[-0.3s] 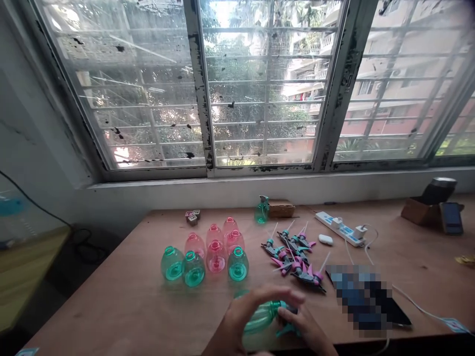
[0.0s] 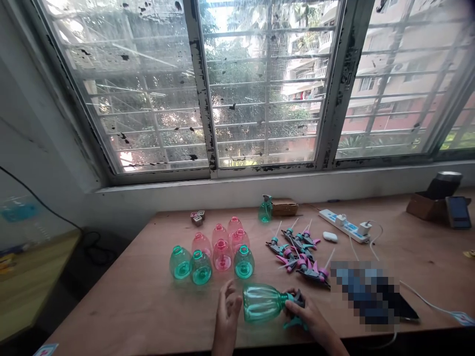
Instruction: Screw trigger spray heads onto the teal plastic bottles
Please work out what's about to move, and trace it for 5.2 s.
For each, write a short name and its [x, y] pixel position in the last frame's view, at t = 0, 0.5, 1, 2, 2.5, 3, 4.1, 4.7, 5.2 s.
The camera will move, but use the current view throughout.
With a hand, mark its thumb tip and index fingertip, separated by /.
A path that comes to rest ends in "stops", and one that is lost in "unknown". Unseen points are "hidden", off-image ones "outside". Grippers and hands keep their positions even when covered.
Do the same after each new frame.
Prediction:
left hand: [235, 297]/[234, 284] [253, 322]/[243, 280] [255, 320]/[243, 278] [256, 317]/[245, 276] unknown

